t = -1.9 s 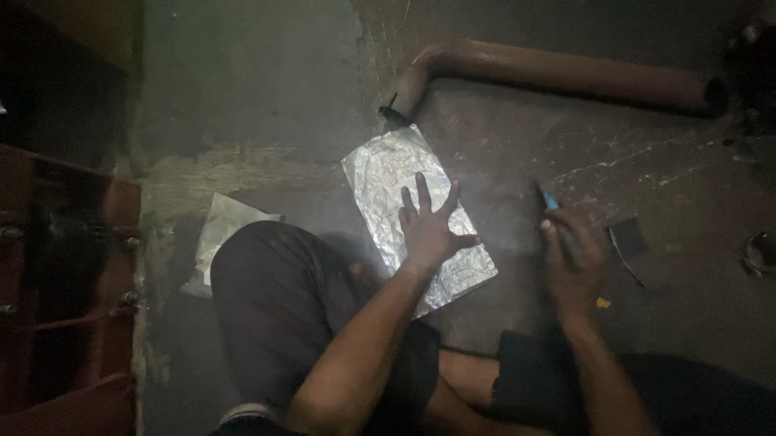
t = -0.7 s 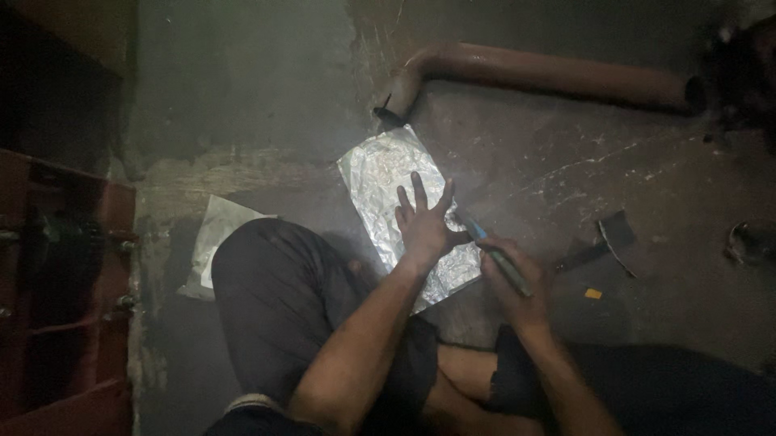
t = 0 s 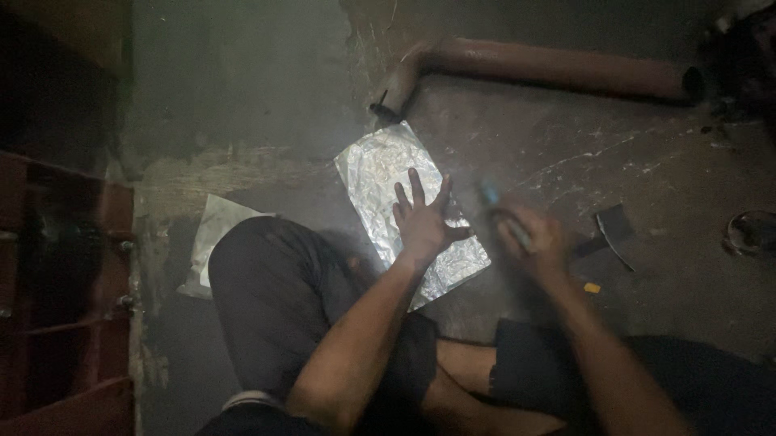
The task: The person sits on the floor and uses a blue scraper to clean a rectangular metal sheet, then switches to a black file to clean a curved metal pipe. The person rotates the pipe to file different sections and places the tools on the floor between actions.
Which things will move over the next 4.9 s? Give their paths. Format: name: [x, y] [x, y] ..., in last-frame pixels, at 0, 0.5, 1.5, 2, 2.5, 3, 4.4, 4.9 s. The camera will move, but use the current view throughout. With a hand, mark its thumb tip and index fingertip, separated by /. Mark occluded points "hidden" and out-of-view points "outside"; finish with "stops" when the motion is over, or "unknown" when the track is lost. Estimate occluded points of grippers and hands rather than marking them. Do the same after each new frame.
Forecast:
silver foil sheet: [412, 217] [410, 216] [406, 220] [396, 222] [389, 223] [386, 223] [385, 219] [380, 221]
blue brush-like scraper: [500, 206] [483, 213] [496, 221] [476, 249] [512, 229] [457, 258] [502, 201] [506, 164]
left hand: [472, 237]/[447, 175] [473, 233]/[423, 171] [466, 238]/[426, 173] [452, 253]/[417, 183] [444, 256]/[417, 186] [444, 255]/[419, 183] [439, 254]/[413, 183] [431, 258]/[410, 187]
right hand: [504, 224]/[504, 209] [495, 236]/[483, 214] [511, 240]/[494, 223] [491, 270]/[478, 257] [515, 254]/[510, 236] [462, 283]/[457, 269] [499, 226]/[495, 205] [506, 193]/[496, 176]

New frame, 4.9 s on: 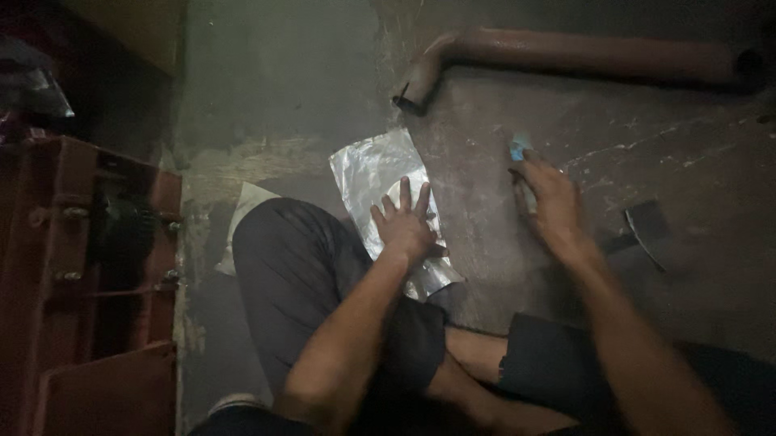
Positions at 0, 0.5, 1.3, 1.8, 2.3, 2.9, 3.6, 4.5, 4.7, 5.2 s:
silver foil sheet: [395, 216] [394, 214] [393, 216] [390, 214] [390, 213] [391, 216] [387, 215] [389, 213] [388, 211] [405, 190]
blue brush-like scraper: [520, 159] [511, 134] [472, 202] [486, 220] [464, 249] [464, 259] [442, 259] [544, 244] [561, 243] [514, 300]
left hand: [445, 253]/[425, 183] [446, 255]/[425, 180] [445, 254]/[426, 182] [443, 255]/[425, 182] [446, 251]/[425, 177] [444, 252]/[426, 180] [431, 220]/[427, 175] [434, 255]/[425, 183] [439, 246]/[422, 177] [380, 134]/[366, 109]
right hand: [520, 188]/[510, 171] [515, 155]/[503, 137] [498, 214]/[473, 206] [498, 242]/[487, 222] [464, 261]/[457, 249] [463, 275]/[459, 262] [445, 278]/[443, 262] [549, 256]/[548, 260] [566, 260]/[564, 252] [527, 256]/[524, 257]

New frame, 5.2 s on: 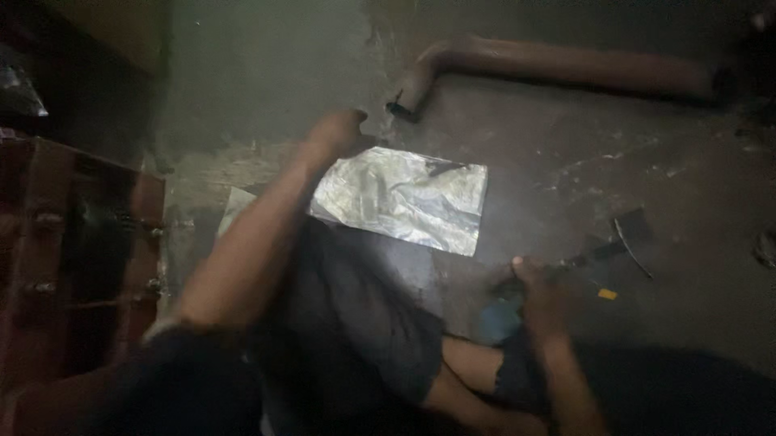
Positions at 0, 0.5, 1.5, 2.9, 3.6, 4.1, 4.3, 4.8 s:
silver foil sheet: [398, 199] [401, 205] [413, 209] [299, 170] stops
blue brush-like scraper: [506, 310] [512, 211] [527, 239] [467, 237] [443, 236] [452, 231] [497, 196] [517, 200]
left hand: [373, 142]/[359, 117] [340, 173]/[323, 155] [337, 188]/[338, 182] [263, 108]/[261, 73] [379, 144]/[382, 130] [385, 157]/[389, 143] [388, 158]/[388, 149] [389, 156]/[387, 152]
right hand: [519, 266]/[516, 267] [479, 213]/[494, 222] [513, 198]/[515, 188] [486, 249]/[480, 237] [469, 259]/[458, 240] [476, 246]/[472, 228] [501, 214]/[504, 202] [528, 227]/[525, 221]

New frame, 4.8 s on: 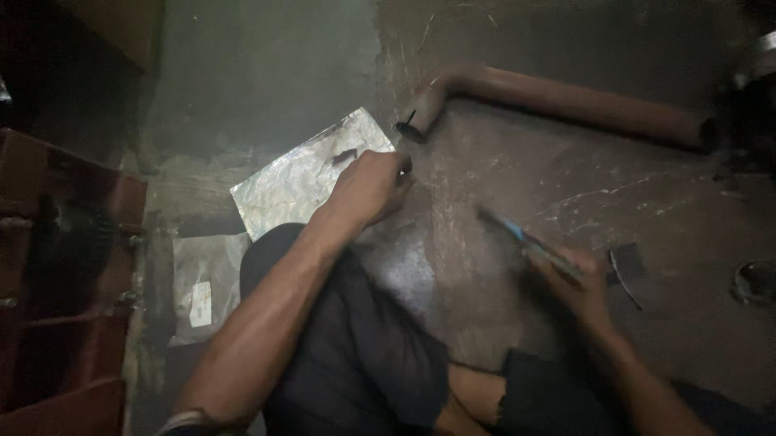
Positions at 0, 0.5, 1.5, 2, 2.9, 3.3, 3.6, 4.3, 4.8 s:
blue brush-like scraper: [524, 236] [624, 192] [582, 168] [506, 173] [555, 165] [569, 200] [560, 222] outside [754, 272]
small dark rectangular card: [626, 263] [626, 263] [626, 263] [626, 263] [626, 263] [626, 263] [626, 263] [618, 263] [441, 204]
left hand: [410, 181]/[406, 176] [405, 183]/[404, 178] [405, 193]/[403, 180] [403, 197]/[399, 184] [408, 200]/[407, 184] [398, 202]/[399, 191] [421, 197]/[421, 183] [620, 260]/[609, 248] [448, 179]/[448, 161]
right hand: [534, 265]/[529, 257] [611, 209]/[618, 202] [587, 191]/[600, 176] [530, 192]/[519, 172] [583, 182]/[583, 177] [580, 225]/[575, 217] [563, 253]/[567, 237] outside [770, 295]/[750, 287]

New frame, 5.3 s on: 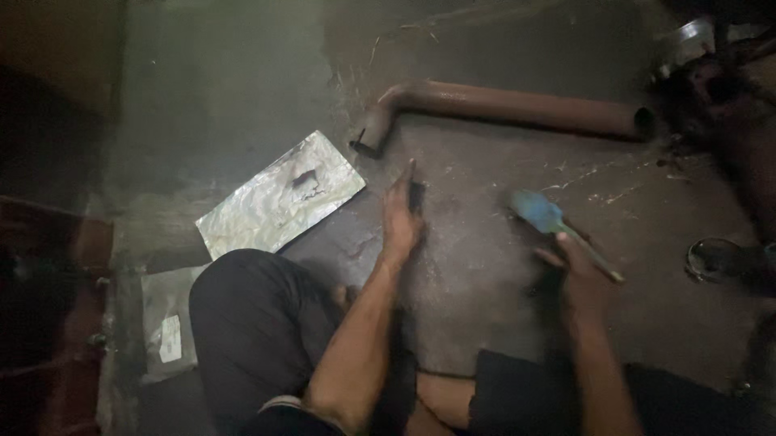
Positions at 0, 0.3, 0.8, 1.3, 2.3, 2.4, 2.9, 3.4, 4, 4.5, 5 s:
blue brush-like scraper: [552, 222] [503, 205] [492, 208] [475, 218] [455, 233] [446, 234] [455, 229] [461, 228] [470, 225] [544, 256] [561, 263]
small dark rectangular card: [415, 196] [415, 194] [411, 196] [415, 196] [412, 196] [411, 198] [413, 196] [413, 198] [410, 199] [406, 205] [374, 177]
left hand: [414, 212]/[411, 161] [417, 208]/[415, 172] [423, 213]/[418, 187] [428, 217]/[413, 205] [426, 217]/[421, 192] [424, 218]/[420, 193] [427, 216]/[421, 189] [426, 220]/[409, 207] [425, 220]/[418, 191] [423, 221]/[412, 191] [398, 182]/[375, 157]
right hand: [561, 236]/[562, 227] [505, 217]/[513, 202] [496, 220]/[500, 208] [474, 235]/[484, 222] [455, 245]/[460, 229] [451, 245]/[456, 229] [453, 242]/[459, 223] [457, 239]/[462, 226] [474, 240]/[477, 227] [554, 273]/[561, 265] [569, 284]/[579, 276]

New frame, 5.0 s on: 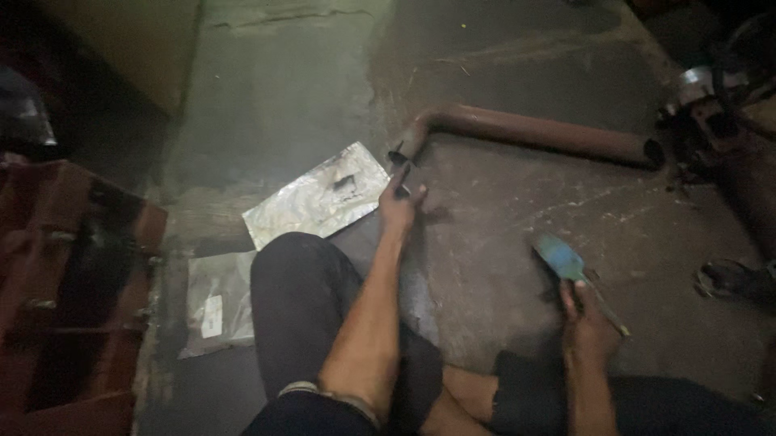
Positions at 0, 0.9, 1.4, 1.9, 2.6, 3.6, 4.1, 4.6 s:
blue brush-like scraper: [570, 269] [575, 278] [549, 278] [526, 249] [518, 233] [702, 246] [598, 240] [604, 191]
small dark rectangular card: [404, 182] [338, 182] [339, 194] [332, 170] [339, 150] [343, 153] [357, 153] [381, 165]
left hand: [424, 189]/[406, 167] [349, 182]/[348, 175] [342, 195]/[343, 189] [327, 190]/[340, 156] [347, 146]/[347, 134] [354, 160]/[361, 137] [363, 170]/[378, 141] [383, 173]/[398, 155]
right hand: [577, 287]/[587, 283] [586, 297]/[585, 299] [545, 290]/[554, 282] [514, 260]/[519, 263] [489, 294]/[480, 284] [673, 257]/[669, 237] [628, 228]/[623, 234] [613, 199]/[624, 190]

